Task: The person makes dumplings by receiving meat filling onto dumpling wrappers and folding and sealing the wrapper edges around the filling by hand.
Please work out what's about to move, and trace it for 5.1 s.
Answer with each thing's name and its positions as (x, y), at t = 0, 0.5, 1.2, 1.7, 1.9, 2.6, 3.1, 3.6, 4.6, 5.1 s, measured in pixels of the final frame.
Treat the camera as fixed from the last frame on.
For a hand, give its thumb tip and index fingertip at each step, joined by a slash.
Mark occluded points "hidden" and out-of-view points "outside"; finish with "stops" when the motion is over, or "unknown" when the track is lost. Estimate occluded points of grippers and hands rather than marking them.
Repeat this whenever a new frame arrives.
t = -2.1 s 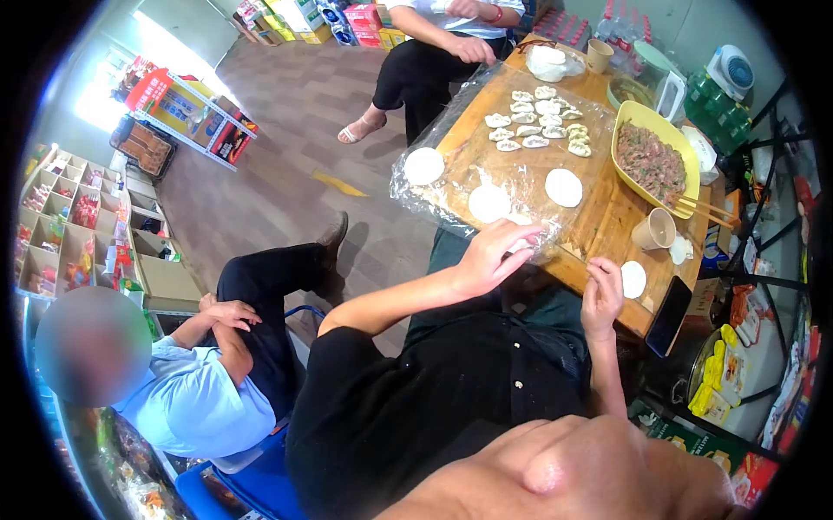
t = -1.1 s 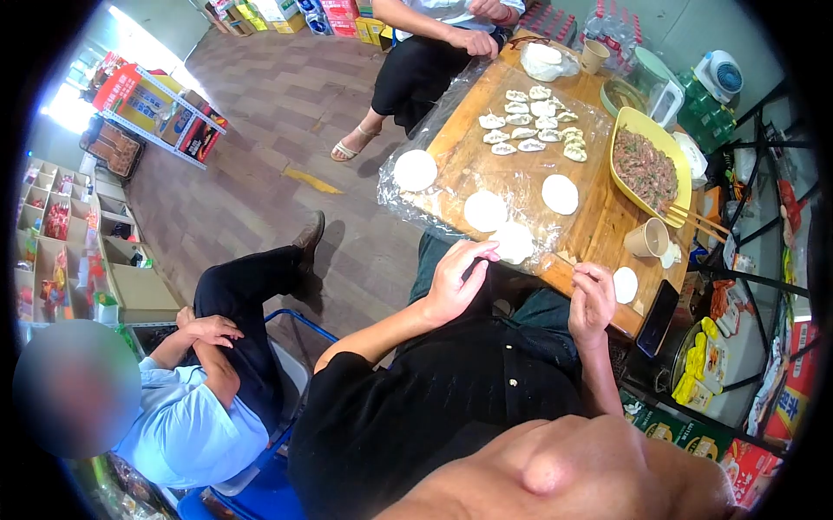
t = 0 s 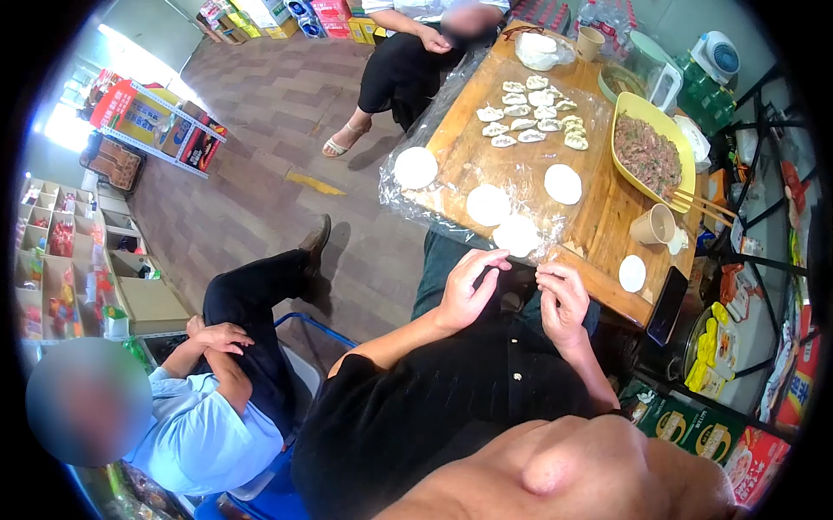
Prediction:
round white dumpling wrapper: (562, 183) (562, 183) (562, 183) (568, 189) (573, 191) (561, 268) (547, 285) (543, 288) (537, 280) (535, 277)
pair of wooden chopsticks: (704, 207) (704, 207) (704, 207) (704, 207) (704, 207) (704, 207) (704, 207) (704, 205) (702, 167) (699, 148)
left hand: (495, 272)/(505, 253) (502, 275)/(513, 256) (555, 195)/(566, 181) (568, 178)/(581, 163) (571, 180)/(589, 165) (562, 270)/(577, 221) (547, 271)/(562, 264) (556, 283)/(566, 274) (549, 271)/(554, 264) (543, 268)/(548, 259)
right hand: (550, 281)/(540, 279) (551, 289)/(547, 282) (573, 288)/(572, 281) (586, 285)/(584, 279) (587, 285)/(587, 276) (574, 268)/(572, 260) (566, 273)/(567, 260) (714, 207)/(722, 199) (651, 170)/(648, 163) (703, 148)/(700, 141)

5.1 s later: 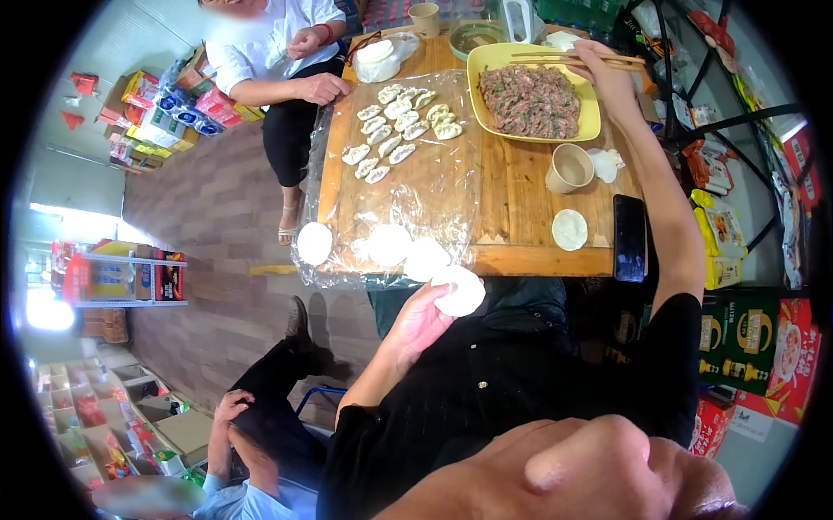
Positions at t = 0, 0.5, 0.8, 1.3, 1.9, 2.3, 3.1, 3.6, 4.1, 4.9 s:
round white dumpling wrapper: (458, 291) (462, 293) (451, 298) (444, 297) (447, 295) (472, 235) (486, 264) (471, 264) (470, 266) (463, 242)
pair of wooden chopsticks: (573, 60) (551, 64) (529, 58) (534, 64) (563, 67) (573, 171) (586, 258) (592, 260) (572, 286) (602, 216)
dollop of minced meat filling: hidden hidden hidden hidden (497, 69) (488, 164) (484, 262) (471, 258) (463, 266) (460, 236)
left hand: (449, 287)/(459, 270) (456, 292)/(470, 271) (441, 296)/(458, 275) (431, 296)/(450, 273) (432, 290)/(452, 267) (432, 215)/(478, 205) (440, 237)/(491, 233) (420, 234)/(485, 231) (421, 239)/(483, 228) (413, 220)/(472, 210)
right hand: (573, 58)/(568, 51) (562, 49)/(553, 47) (522, 49)/(516, 50) (526, 51)/(521, 52) (568, 54)/(558, 52) (622, 155)/(602, 146) (628, 255)/(612, 232) (641, 248)/(625, 222) (597, 287)/(585, 259) (620, 213)/(612, 195)

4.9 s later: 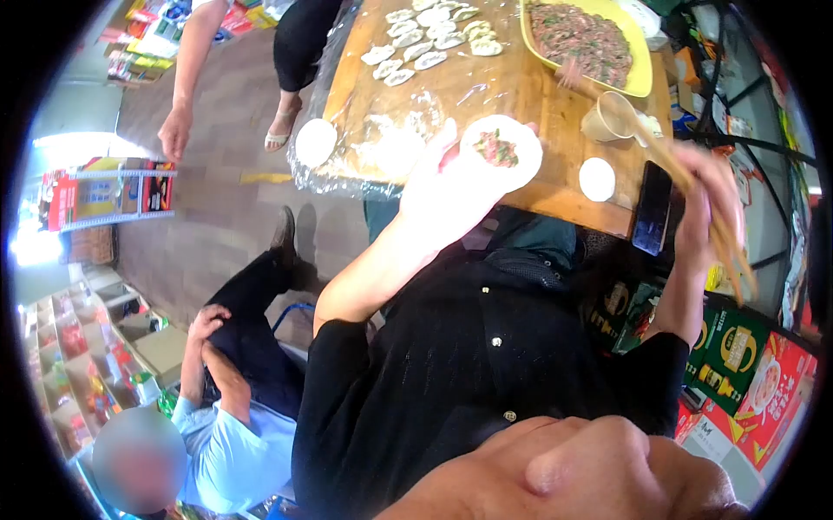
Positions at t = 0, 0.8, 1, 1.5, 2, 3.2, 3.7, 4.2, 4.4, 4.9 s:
round white dumpling wrapper: (501, 153) (403, 242) (356, 230) (318, 217) (354, 257) (508, 203) (552, 204) (527, 195) (514, 201) (520, 247)
pair of wooden chopsticks: (670, 166) (655, 65) stops
dollop of minced meat filling: (496, 148) (397, 241) (353, 230) (313, 218) (350, 256) (507, 202) (552, 204) (524, 195) (512, 199) (515, 245)
left hand: (447, 117)/(513, 125) (355, 225)/(409, 204) (316, 226)/(359, 201) (271, 223)/(315, 185) (305, 259)/(353, 216) (494, 197)/(511, 173) (550, 209)/(559, 187) (513, 181)/(531, 172) (493, 188)/(517, 176) (503, 246)/(522, 222)
right hand: (688, 170)/(679, 149) (466, 258)/(476, 247) (366, 141)/(387, 133) (383, 4)/outside (600, 225)/(600, 220) (556, 176)/(504, 168) (584, 192)/(533, 171) (588, 202)/(537, 183) (586, 210)/(538, 192) (572, 189)/(531, 177)

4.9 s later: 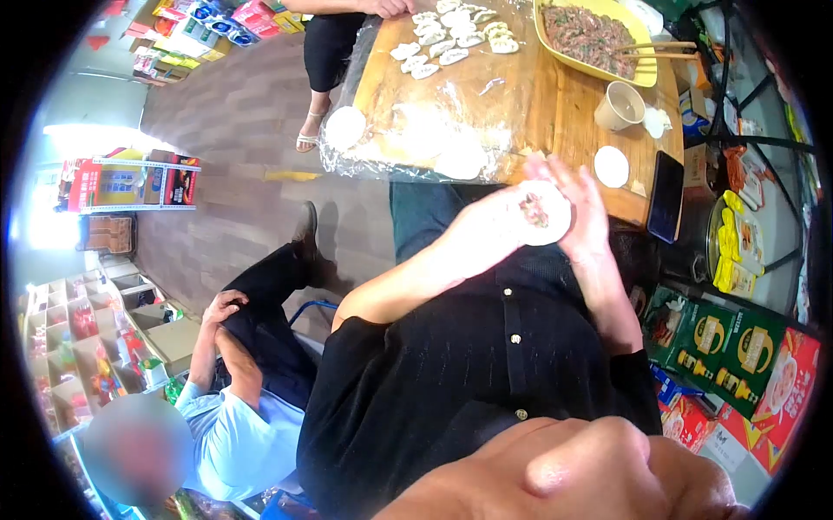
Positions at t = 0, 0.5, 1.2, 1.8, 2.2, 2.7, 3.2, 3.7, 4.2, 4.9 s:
round white dumpling wrapper: (539, 212) (556, 212) (548, 207) (540, 189) (566, 204) (627, 206) (628, 205) (628, 188) (624, 192) (651, 195)
dollop of minced meat filling: (534, 211) (549, 211) (544, 206) (535, 185) (564, 199) (626, 203) (627, 194) (627, 185) (622, 190) (650, 193)
left hand: (523, 209)/(540, 191) (551, 227)/(559, 187) (549, 218)/(530, 158) (534, 205)/(516, 142) (593, 126)/(603, 100) (638, 134)/(633, 100) (640, 244)/(642, 195) (610, 243)/(620, 201) (617, 198)/(619, 164) (633, 124)/(615, 106)
right hand: (586, 166)/(548, 157) (584, 177)/(534, 158) (579, 180)/(531, 166) (592, 181)/(537, 168) (603, 187)/(557, 177) (667, 201)/(621, 176) (665, 197)/(625, 168) (669, 188)/(632, 159) (664, 183)/(619, 162) (693, 198)/(647, 167)

